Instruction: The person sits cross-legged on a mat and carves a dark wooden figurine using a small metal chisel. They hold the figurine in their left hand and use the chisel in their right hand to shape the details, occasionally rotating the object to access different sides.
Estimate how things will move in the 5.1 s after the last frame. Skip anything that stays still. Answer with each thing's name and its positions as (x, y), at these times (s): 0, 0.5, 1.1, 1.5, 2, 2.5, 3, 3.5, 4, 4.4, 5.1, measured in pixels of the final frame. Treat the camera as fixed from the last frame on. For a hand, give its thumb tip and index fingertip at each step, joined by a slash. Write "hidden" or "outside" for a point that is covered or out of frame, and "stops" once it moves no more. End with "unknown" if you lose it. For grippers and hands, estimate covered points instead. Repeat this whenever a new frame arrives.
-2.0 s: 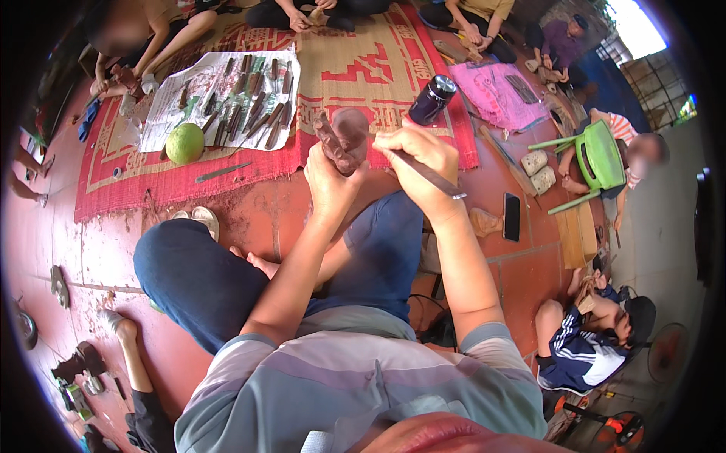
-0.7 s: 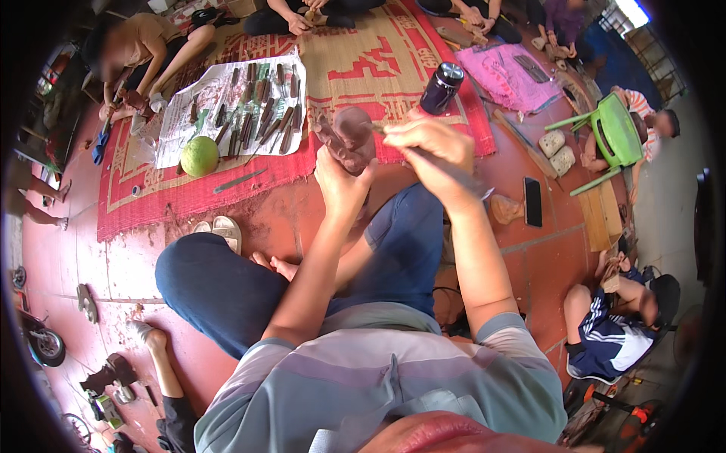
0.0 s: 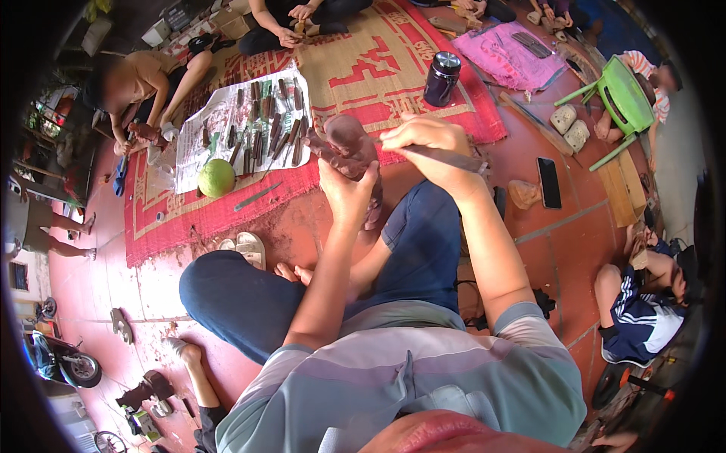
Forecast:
flat metal chisel: (438, 156) (411, 150) (414, 145) (422, 145) (410, 147) (437, 139) (422, 139) (426, 145) (431, 136) (432, 129) (386, 145)
right hand: (387, 153)/(386, 148) (376, 150)/(381, 146) (379, 147)/(381, 142) (381, 148)/(386, 142) (383, 151)/(383, 147) (392, 145)/(391, 142) (387, 143)/(387, 138) (383, 149)/(385, 143) (386, 124)/(389, 123) (383, 133)/(383, 132) (370, 145)/(370, 140)

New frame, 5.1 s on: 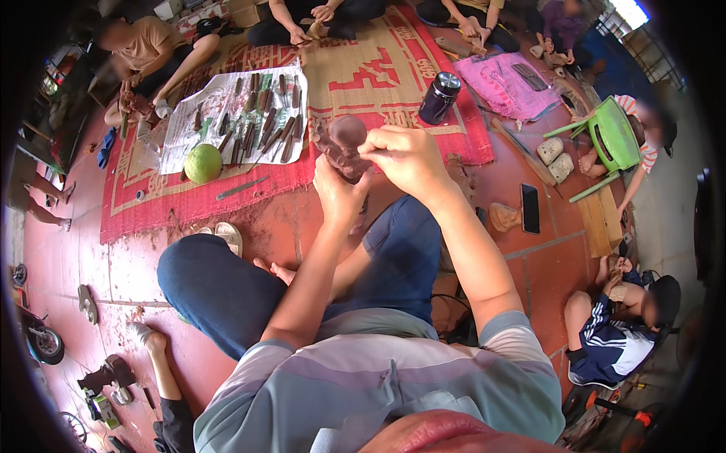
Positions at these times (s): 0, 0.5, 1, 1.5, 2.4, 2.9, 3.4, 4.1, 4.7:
dark wooden figurine: (346, 148) (349, 149) (352, 148) (337, 164) (349, 183) (354, 178) (356, 181) (355, 149) (368, 146)
flat metal chisel: (388, 152) (416, 138) (411, 165) (464, 191) (415, 218) (413, 214) (411, 221) (487, 159) (429, 68)
left hand: (373, 169)/(340, 152) (370, 170)/(338, 151) (376, 173)/(347, 156) (353, 163)/(318, 146) (317, 119)/(290, 96) (321, 120)/(293, 94) (327, 131)/(292, 104) (361, 161)/(339, 138) (372, 166)/(350, 138)
right hand: (372, 149)/(373, 144) (377, 136)/(381, 134) (379, 155)/(383, 150) (437, 183)/(438, 178) (392, 222)/(394, 216) (393, 220)/(390, 214) (395, 219)/(390, 216) (451, 152)/(456, 148) (382, 102)/(382, 98)

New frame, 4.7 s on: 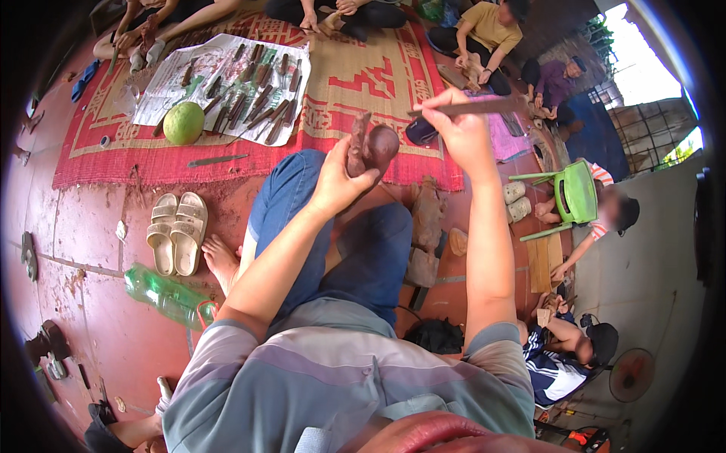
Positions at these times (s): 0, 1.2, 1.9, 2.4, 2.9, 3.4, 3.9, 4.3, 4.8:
dark wooden figurine: (371, 153) (366, 159) (369, 161) (362, 168) (362, 171) (363, 169) (354, 171) stops
flat metal chisel: (467, 108) (402, 125) (432, 87) (425, 62) (400, 91) (477, 128) (413, 215) stops
left hand: (375, 174)/(359, 141) (371, 174)/(359, 136) (367, 173)/(356, 137) (360, 166)/(350, 133) (360, 164)/(353, 133) (361, 156)/(349, 127) (400, 152)/(414, 108) (383, 181)/(399, 149) (327, 259)/(329, 231)
right hand: (415, 121)/(415, 118) (388, 142)/(389, 139) (390, 123)/(390, 119) (394, 108)/(393, 103) (388, 126)/(386, 118) (447, 122)/(444, 116) (393, 204)/(393, 202) (395, 207)/(393, 205) (397, 209)/(396, 207)

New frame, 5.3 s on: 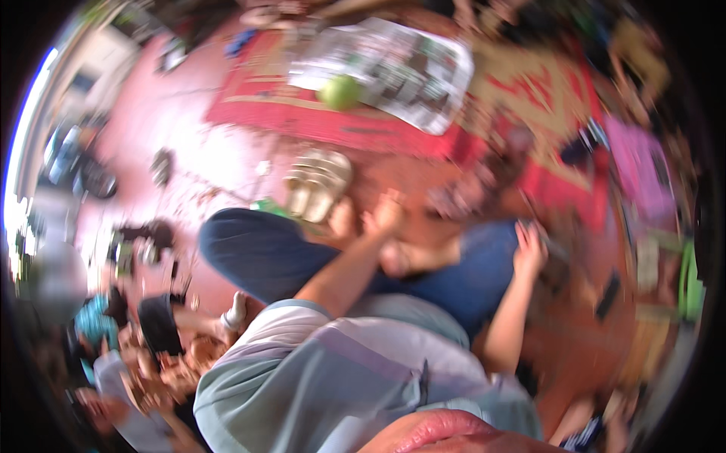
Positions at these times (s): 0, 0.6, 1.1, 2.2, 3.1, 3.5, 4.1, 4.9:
flat metal chisel: (542, 240) (544, 238) (550, 249) (468, 233) (466, 225) (463, 218) (459, 222) (462, 230)
left hand: (408, 220)/(405, 205) (462, 233)/(460, 200) (431, 216)/(435, 210) (427, 194)/(429, 191) (441, 208)/(442, 195) (440, 206)/(441, 194) (441, 207)/(442, 196) (447, 220)/(445, 193)
right hand: (535, 228)/(535, 223) (553, 233)/(541, 222) (531, 235)/(538, 231) (458, 218)/(462, 215) (458, 211)/(462, 207) (454, 209)/(461, 209) (454, 208)/(458, 207) (452, 218)/(456, 215)

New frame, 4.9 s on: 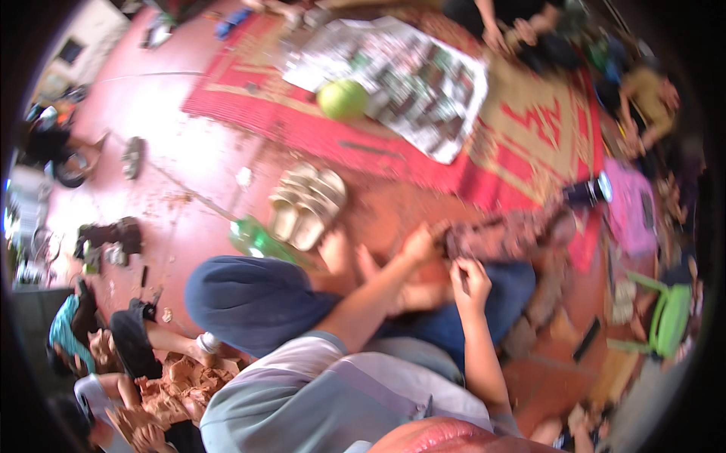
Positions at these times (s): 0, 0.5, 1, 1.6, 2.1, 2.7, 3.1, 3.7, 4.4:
dark wooden figurine: (505, 234) (506, 233) (508, 236) (508, 236) (509, 233) (506, 230) (504, 229) (497, 224) (487, 209)
flat metal chisel: (464, 279) (464, 274) (472, 277) (460, 286) (460, 275) (466, 285) (464, 287) (486, 313) (486, 316)
right hand: (456, 265)/(461, 262) (458, 261)/(464, 261) (466, 263)/(469, 264) (457, 269)/(463, 271) (460, 257)/(463, 261) (460, 265)/(465, 264) (457, 270)/(462, 266) (478, 296)/(480, 298) (481, 295)/(481, 297)

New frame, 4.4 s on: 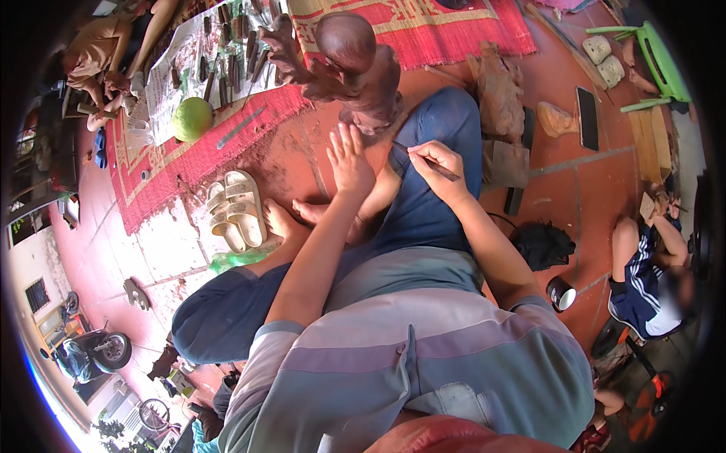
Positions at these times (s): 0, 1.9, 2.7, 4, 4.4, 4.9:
dark wooden figurine: (357, 79) (354, 77) (350, 83) (385, 81) (384, 81) (377, 84)
flat metal chisel: (438, 169) (367, 155) (387, 163) (388, 153) (375, 150) (382, 160)
left hand: (363, 159)/(348, 126) (354, 147)/(332, 135) (357, 148)/(337, 139) (371, 148)/(331, 135) stops
right hand: (413, 155)/(415, 156) (353, 154)/(358, 149) (367, 156)/(371, 149) (365, 144)/(373, 142) (359, 142)/(367, 141) (363, 148)/(371, 147)

